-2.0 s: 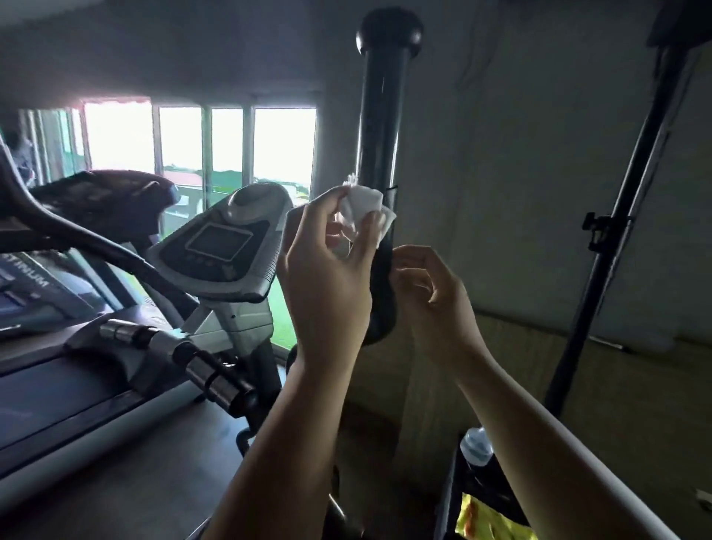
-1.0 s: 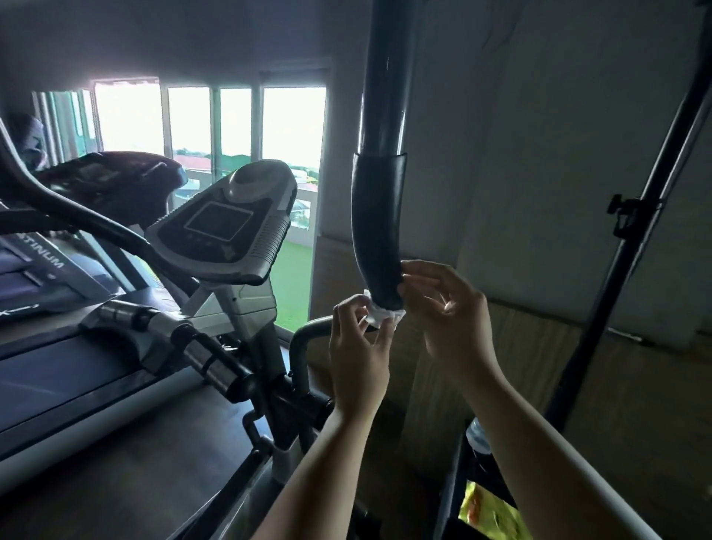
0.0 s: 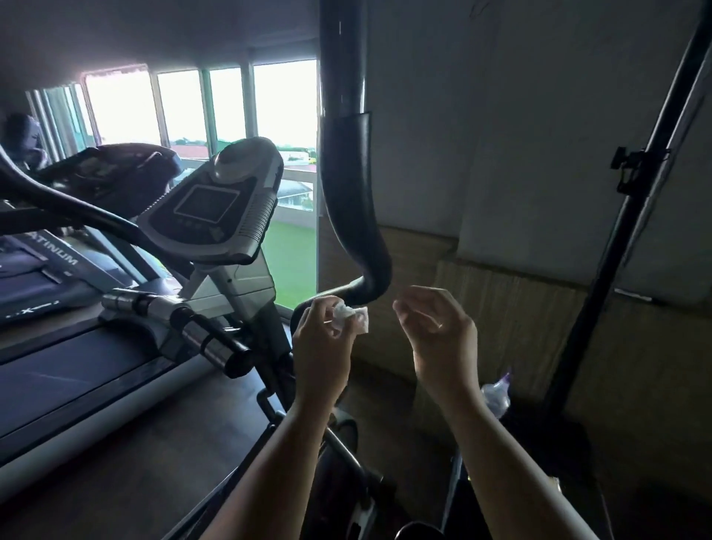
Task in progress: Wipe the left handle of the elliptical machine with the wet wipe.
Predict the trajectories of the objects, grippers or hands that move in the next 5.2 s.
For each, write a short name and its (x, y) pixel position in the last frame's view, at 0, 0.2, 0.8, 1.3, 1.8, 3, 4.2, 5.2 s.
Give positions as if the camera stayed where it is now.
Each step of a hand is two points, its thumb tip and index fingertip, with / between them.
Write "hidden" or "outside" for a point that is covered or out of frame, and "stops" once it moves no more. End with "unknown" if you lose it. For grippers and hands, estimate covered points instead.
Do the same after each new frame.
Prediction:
white wet wipe: (350, 318) (394, 319) (427, 302) (392, 278) (390, 283) (395, 276) (396, 142) (396, 252)
left hand: (358, 316)/(346, 305) (394, 307)/(387, 307) (379, 294)/(382, 299) (385, 264)/(355, 250) (389, 263)/(360, 247) (385, 263)/(367, 258) (343, 203)/(339, 140) (378, 253)/(346, 205)
right hand: (395, 308)/(399, 293) (402, 340)/(409, 321) (434, 314)/(437, 295) (398, 276)/(406, 267) (396, 297)/(396, 272) (396, 289)/(396, 266) (383, 149)/(398, 142) (399, 268)/(389, 249)

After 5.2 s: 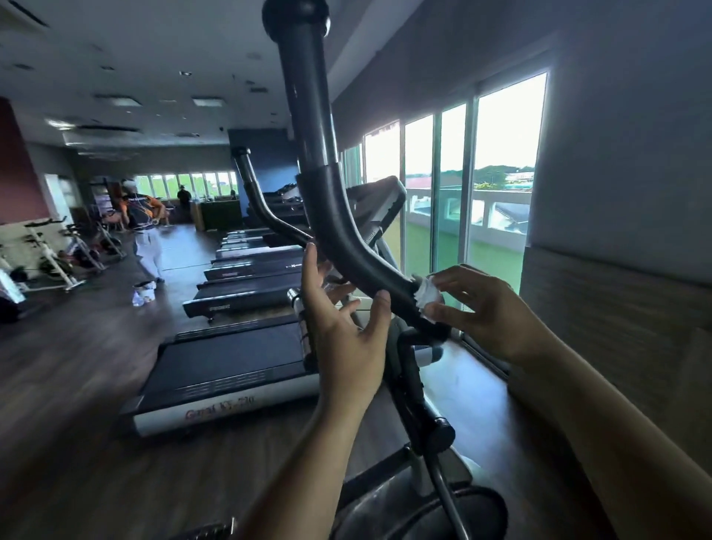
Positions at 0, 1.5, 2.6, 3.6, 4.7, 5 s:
white wet wipe: (427, 294) (405, 327) (417, 340) (352, 296) (303, 208) (312, 247)
left hand: (384, 291)/(315, 244) (405, 345)/(398, 337) (412, 341)/(414, 328) (359, 296)/(338, 288) (296, 213)/(290, 192) (319, 252)/(295, 227)
right hand: (424, 312)/(423, 290) (428, 347)/(424, 332) (441, 324)/(437, 305) (411, 294)/(396, 278) (415, 305)/(402, 282) (412, 305)/(404, 284)

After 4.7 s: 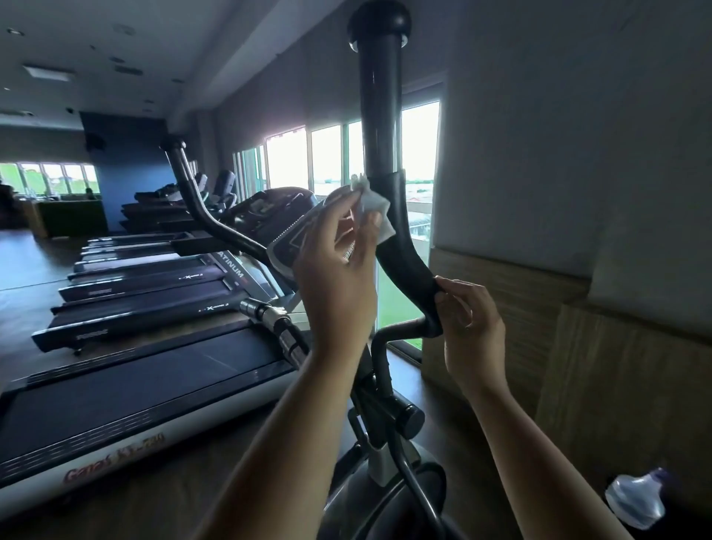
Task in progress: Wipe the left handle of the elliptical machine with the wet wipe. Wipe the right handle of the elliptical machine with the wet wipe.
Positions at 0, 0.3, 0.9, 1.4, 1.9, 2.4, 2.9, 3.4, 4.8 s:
white wet wipe: (373, 212) (381, 249) (398, 316) (356, 385) (248, 511) outside hidden hidden hidden
left hand: (369, 216)/(356, 195) (383, 254)/(367, 230) (399, 316)/(394, 300) (362, 394)/(357, 372) (251, 522)/(248, 496) outside unknown
right hand: (443, 299)/(439, 279) (440, 300)/(437, 281) (442, 338)/(442, 321) (391, 424)/(392, 431) (302, 525)/(302, 526) outside unknown

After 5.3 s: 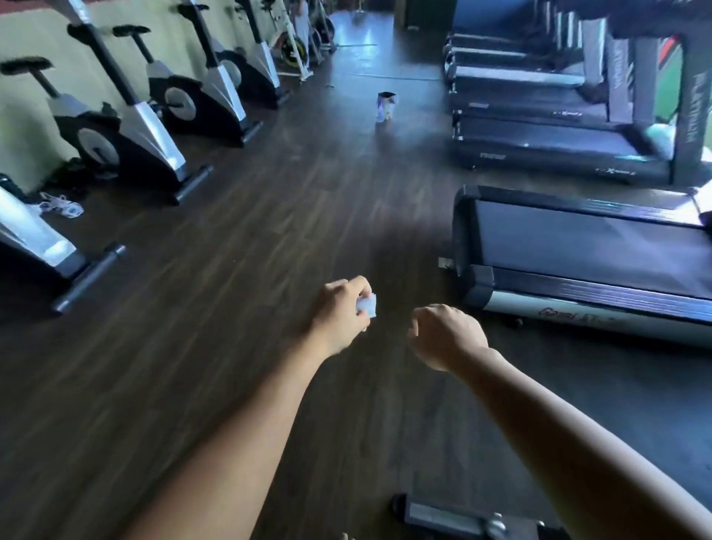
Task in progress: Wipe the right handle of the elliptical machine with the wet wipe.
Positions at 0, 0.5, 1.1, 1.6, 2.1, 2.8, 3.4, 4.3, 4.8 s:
white wet wipe: (367, 305) (495, 212) outside outside outside outside hidden hidden hidden
left hand: (358, 309)/(362, 299) (490, 213)/(494, 207) outside outside outside outside unknown
right hand: (413, 326)/(416, 331) (520, 242)/(523, 249) outside outside outside outside unknown

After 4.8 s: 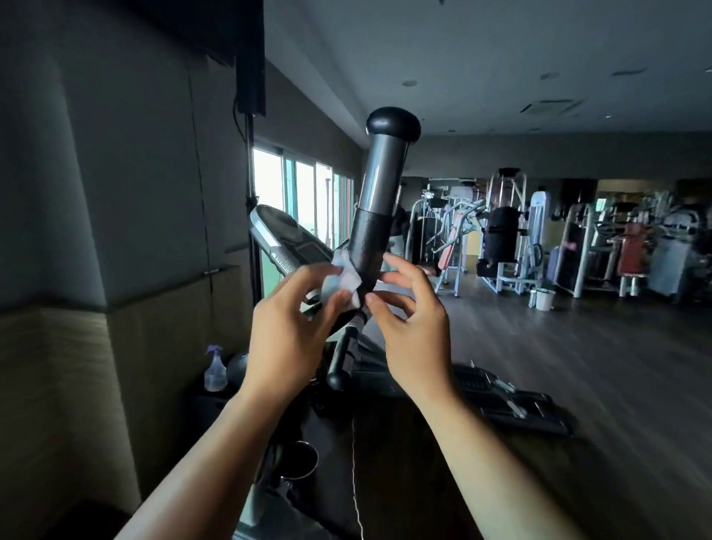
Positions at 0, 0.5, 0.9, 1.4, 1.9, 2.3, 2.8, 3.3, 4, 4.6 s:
white wet wipe: (343, 283) (335, 298) (298, 274) (222, 350) (239, 355) (316, 309) (270, 340) (351, 226) (351, 230) (258, 331)
left hand: (345, 292)/(339, 275) (337, 306)/(336, 293) (297, 275)/(294, 268) (224, 348)/(219, 341) (224, 362)/(242, 340) (307, 314)/(320, 294) (262, 348)/(273, 327) (348, 231)/(349, 213) (345, 233)/(349, 222) (253, 332)/(270, 323)
right hand: (370, 297)/(383, 256) (367, 302)/(382, 259) (355, 319)/(375, 280) (302, 349)/(344, 318) (307, 350)/(349, 318) (341, 335)/(350, 318) (352, 320)/(368, 294) (369, 285)/(379, 261) (363, 281)/(374, 249) (298, 352)/(335, 330)

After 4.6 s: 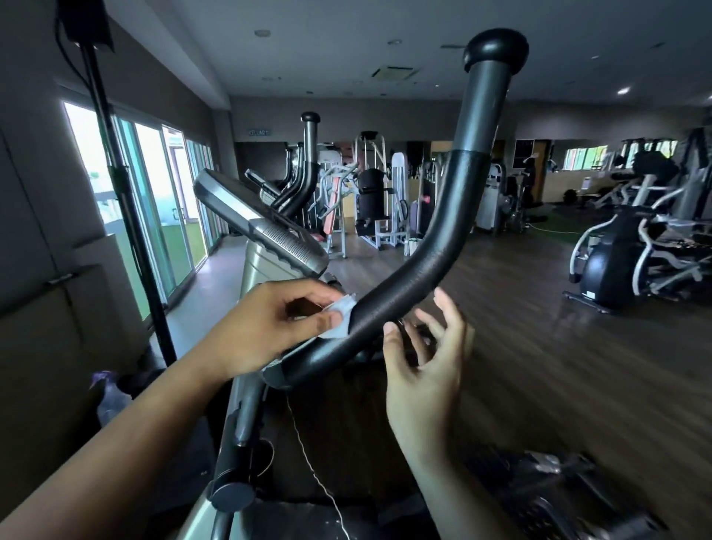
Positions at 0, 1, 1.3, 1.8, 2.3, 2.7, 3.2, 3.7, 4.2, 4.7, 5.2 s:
white wet wipe: (338, 317) (350, 327) (412, 275) (467, 171) (464, 218) (453, 240) (476, 220) (475, 213) (354, 355) (314, 393) (394, 375)
left hand: (337, 319)/(347, 304) (348, 339)/(351, 313) (413, 287)/(410, 262) (472, 179)/(459, 163) (465, 235)/(457, 195) (458, 259)/(442, 230) (472, 235)/(481, 212) (475, 224)/(475, 210) (362, 361)/(357, 349) (322, 378)/(312, 404) (394, 368)/(390, 378)
right hand: (389, 328)/(430, 293) (391, 330)/(428, 298) (451, 284)/(481, 256) (470, 226)/(488, 190) (467, 230)/(474, 198) (464, 229)/(485, 198) (469, 235)/(474, 196) (466, 239)/(477, 203) (434, 285)/(456, 248) (436, 283)/(456, 250) (412, 376)/(413, 350)

